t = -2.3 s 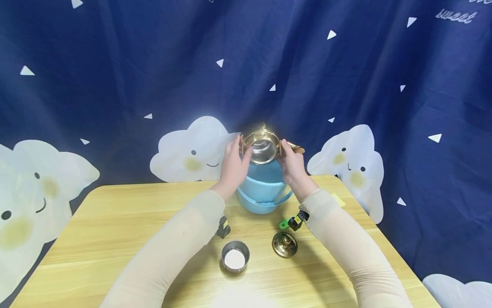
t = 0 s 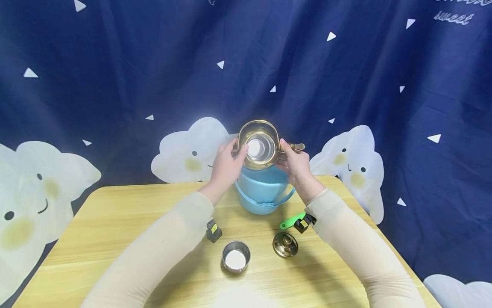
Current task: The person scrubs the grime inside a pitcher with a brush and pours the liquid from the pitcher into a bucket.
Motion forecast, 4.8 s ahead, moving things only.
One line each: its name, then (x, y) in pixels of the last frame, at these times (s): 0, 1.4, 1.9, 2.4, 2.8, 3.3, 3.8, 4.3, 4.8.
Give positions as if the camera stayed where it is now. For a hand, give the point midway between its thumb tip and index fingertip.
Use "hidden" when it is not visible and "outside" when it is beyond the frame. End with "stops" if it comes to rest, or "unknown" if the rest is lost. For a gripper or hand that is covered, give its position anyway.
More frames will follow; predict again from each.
gold metal teapot: (258, 146) (232, 154) (215, 164) (206, 173) (197, 185) (186, 194) (180, 202) (176, 210) (177, 215)
left hand: (239, 141) (210, 147) (193, 158) (183, 168) (174, 181) (162, 190) (155, 199) (153, 207) (153, 211)
right hand: (280, 143) (254, 151) (238, 159) (228, 168) (221, 177) (208, 186) (201, 192) (197, 201) (196, 206)

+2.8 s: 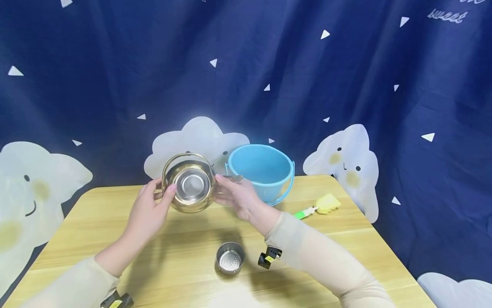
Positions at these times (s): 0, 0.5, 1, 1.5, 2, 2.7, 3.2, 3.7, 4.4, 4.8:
gold metal teapot: (190, 186) (178, 195) (172, 203) (169, 211) (170, 216) (172, 221) stops
left hand: (166, 182) (153, 191) (147, 200) (144, 208) (145, 213) (148, 217) (148, 218) (149, 218) (149, 221) (151, 222)
right hand: (214, 178) (201, 186) (194, 193) (190, 201) (189, 207) (191, 213) (191, 216) stops

